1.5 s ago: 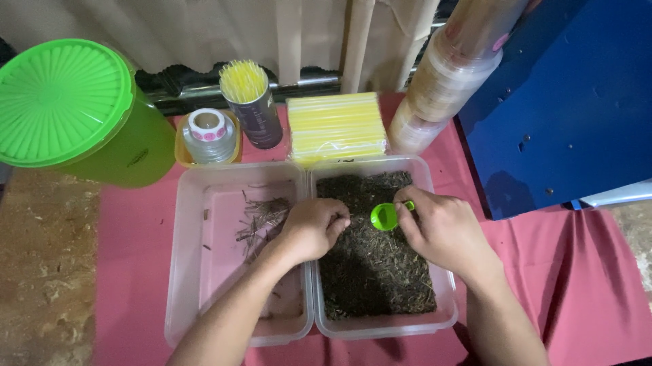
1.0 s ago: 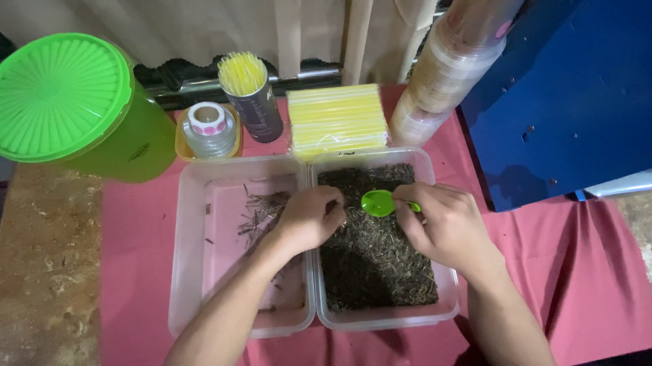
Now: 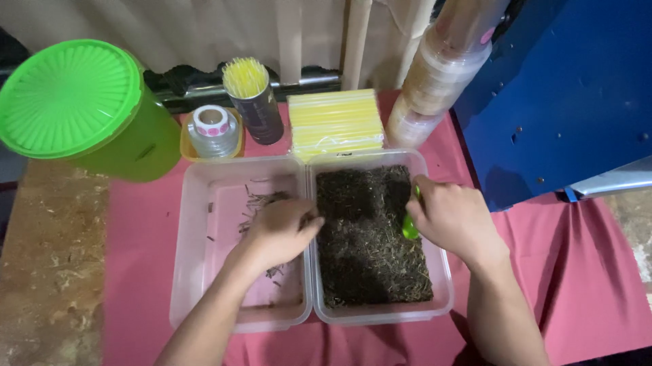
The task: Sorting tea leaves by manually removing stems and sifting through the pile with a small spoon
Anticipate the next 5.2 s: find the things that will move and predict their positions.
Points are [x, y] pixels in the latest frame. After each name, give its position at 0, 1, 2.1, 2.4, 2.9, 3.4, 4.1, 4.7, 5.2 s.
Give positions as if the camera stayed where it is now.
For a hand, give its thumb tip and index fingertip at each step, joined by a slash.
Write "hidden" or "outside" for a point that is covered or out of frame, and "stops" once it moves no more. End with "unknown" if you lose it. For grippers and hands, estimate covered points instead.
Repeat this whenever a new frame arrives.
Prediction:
small green plastic scoop: [412, 221] [395, 231] [384, 205] [379, 191] [360, 204] [353, 225] [353, 241] [349, 214] [397, 197]
left hand: [319, 224]/[313, 227] [335, 193]/[332, 205] [334, 196]/[329, 204] [335, 195]/[328, 206] [335, 186]/[327, 202] [336, 187]/[329, 204] [335, 190]/[326, 205] stops
right hand: [413, 196]/[423, 202] [388, 209]/[392, 210] [389, 194]/[386, 195] [387, 194]/[379, 191] [376, 199]/[364, 195] [366, 216]/[355, 215] [360, 217]/[360, 231] [367, 211]/[350, 208] [409, 189]/[408, 189]

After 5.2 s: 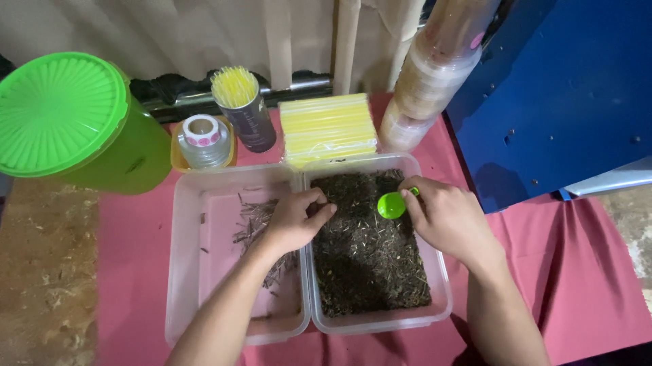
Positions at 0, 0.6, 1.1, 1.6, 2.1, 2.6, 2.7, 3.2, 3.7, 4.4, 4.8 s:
small green plastic scoop: [394, 203] [382, 214] [368, 212] [362, 207] [366, 205] [364, 201] [364, 202] [398, 204] [390, 196] [387, 191] [384, 201]
left hand: [331, 201]/[325, 214] [332, 202]/[327, 214] [338, 206]/[335, 212] [341, 215]/[337, 208] [336, 220]/[337, 211] [335, 219]/[337, 212] [336, 216]/[338, 209] [337, 213]/[336, 210] [335, 205]/[333, 213] stops
right hand: [405, 195]/[404, 195] [390, 200]/[392, 201] [389, 193]/[380, 200] [377, 195]/[370, 200] [379, 205]/[372, 200] [381, 213]/[375, 209] [373, 214]/[375, 214] [408, 197]/[413, 198] [398, 193]/[401, 189] [396, 193]/[391, 187] [398, 205]/[405, 211]

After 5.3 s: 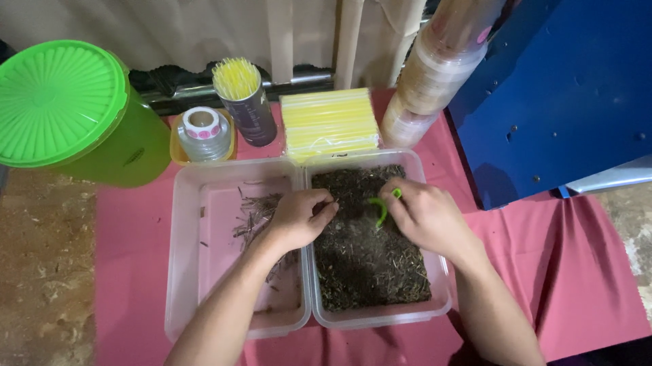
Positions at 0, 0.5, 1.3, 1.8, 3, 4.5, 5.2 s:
small green plastic scoop: [381, 207] [366, 197] [378, 229] [384, 213] [375, 211] [350, 194] [351, 202]
left hand: [334, 203]/[332, 210] [331, 203]/[331, 209] [332, 202]/[333, 203] [332, 200]/[329, 212] [358, 208]/[346, 215] [317, 219]/[316, 213] [332, 214]/[329, 208]
right hand: [388, 199]/[385, 197] [380, 201]/[372, 201] [385, 208]/[386, 217] [395, 193]/[390, 196] [392, 195]/[380, 196] [364, 197]/[357, 190] [364, 196]/[359, 190]

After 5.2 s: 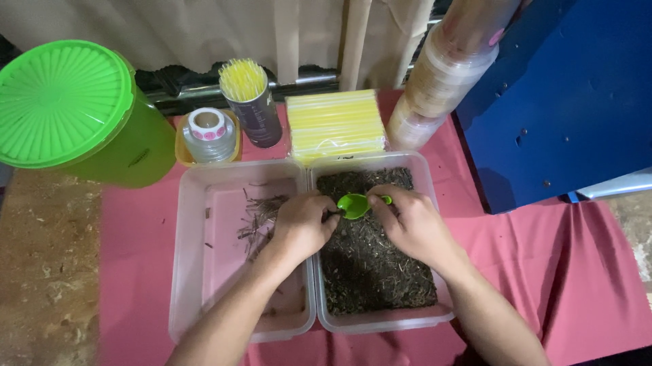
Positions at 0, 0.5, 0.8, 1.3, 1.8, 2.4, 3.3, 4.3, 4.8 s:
small green plastic scoop: [358, 205] [365, 203] [368, 205] [380, 205] [376, 208] [379, 210] [370, 211] [352, 224] [354, 231]
left hand: [337, 217]/[334, 210] [344, 213]/[341, 211] [349, 215]/[343, 218] [336, 197]/[338, 202] [330, 190]/[336, 202] [296, 206]/[292, 222] [326, 197]/[330, 206] [325, 196]/[328, 204] [326, 195]/[328, 200]
right hand: [371, 200]/[365, 193] [381, 196]/[372, 194] [386, 198]/[379, 196] [398, 200]/[390, 194] [392, 202]/[383, 198] [396, 202]/[388, 197] [378, 205]/[374, 201] [368, 215]/[358, 208] [365, 215]/[360, 214]

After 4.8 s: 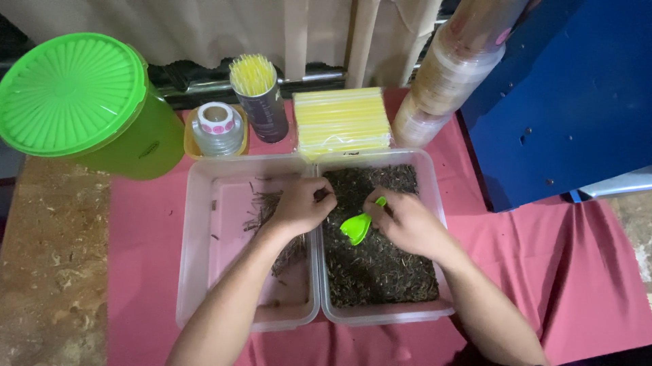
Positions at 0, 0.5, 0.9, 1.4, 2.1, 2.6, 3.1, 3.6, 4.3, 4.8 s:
small green plastic scoop: [359, 225] [380, 208] [370, 203] [364, 207] [384, 203] [406, 184] [387, 177] [378, 186] [400, 192] [382, 192]
left hand: [331, 190]/[333, 195] [336, 198]/[336, 201] [343, 206]/[342, 207] [343, 215]/[338, 212] [330, 201]/[334, 210] [347, 208]/[345, 214] [333, 196]/[336, 206] [347, 205]/[345, 206] [304, 228]/[287, 242] [339, 200]/[326, 217]
right hand: [370, 209]/[365, 208] [393, 195]/[389, 195] [387, 190]/[381, 190] [377, 195]/[370, 193] [398, 195]/[392, 189] [415, 182]/[413, 175] [397, 180]/[393, 178] [394, 188]/[386, 183] [412, 182]/[410, 182] [389, 194]/[382, 188]

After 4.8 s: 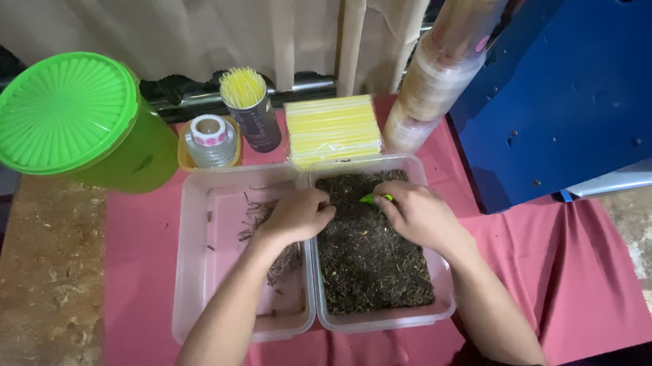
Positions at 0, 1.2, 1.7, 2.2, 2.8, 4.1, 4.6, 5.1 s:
small green plastic scoop: [373, 198] [371, 216] [378, 205] [365, 206] [366, 203] [359, 204] [373, 199] [376, 206]
left hand: [332, 208]/[319, 225] [336, 208]/[335, 205] [334, 211]/[335, 210] [336, 216]/[336, 214] [343, 214]/[337, 211] [341, 214]/[340, 211] [339, 209]/[340, 208] [333, 200]/[333, 205]
right hand: [380, 200]/[373, 195] [383, 197]/[380, 198] [387, 194]/[385, 195] [378, 197]/[373, 194] [383, 187]/[378, 193] [374, 198]/[369, 193] [382, 195]/[379, 194] [381, 201]/[378, 196]

